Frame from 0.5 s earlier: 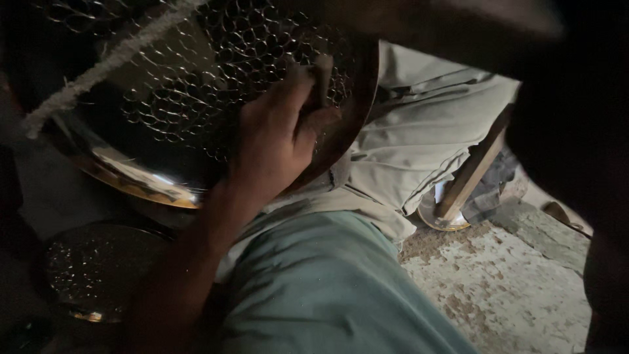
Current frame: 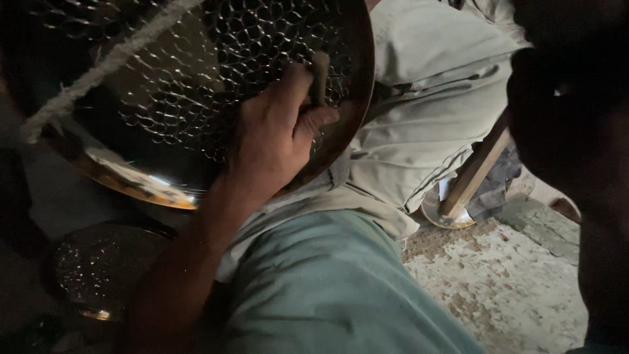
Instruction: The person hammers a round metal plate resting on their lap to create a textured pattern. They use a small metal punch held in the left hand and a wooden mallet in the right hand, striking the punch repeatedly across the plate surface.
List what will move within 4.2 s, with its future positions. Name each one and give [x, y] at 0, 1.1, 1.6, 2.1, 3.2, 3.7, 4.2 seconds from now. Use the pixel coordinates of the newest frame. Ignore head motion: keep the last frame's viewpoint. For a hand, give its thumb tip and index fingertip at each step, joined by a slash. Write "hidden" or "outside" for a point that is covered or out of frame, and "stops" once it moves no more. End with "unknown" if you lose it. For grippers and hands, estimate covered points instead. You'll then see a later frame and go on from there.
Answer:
wooden mallet: [560, 29] [533, 51] [464, 28] outside [561, 14] [490, 117] [513, 185]
small metal punch: [318, 81] [361, 99] [329, 85] [286, 117] [310, 82] [369, 107] [386, 156]
left hand: [338, 113]/[316, 74] [349, 120]/[359, 91] [328, 109]/[323, 80] [303, 109]/[280, 90] [326, 105]/[307, 64] [355, 122]/[373, 98] [362, 147]/[397, 146]
right hand: [518, 72]/[516, 14] [495, 115]/[512, 62] [512, 40]/outside [495, 5]/outside [561, 37]/outside [508, 138]/[526, 96] [473, 164]/[490, 150]

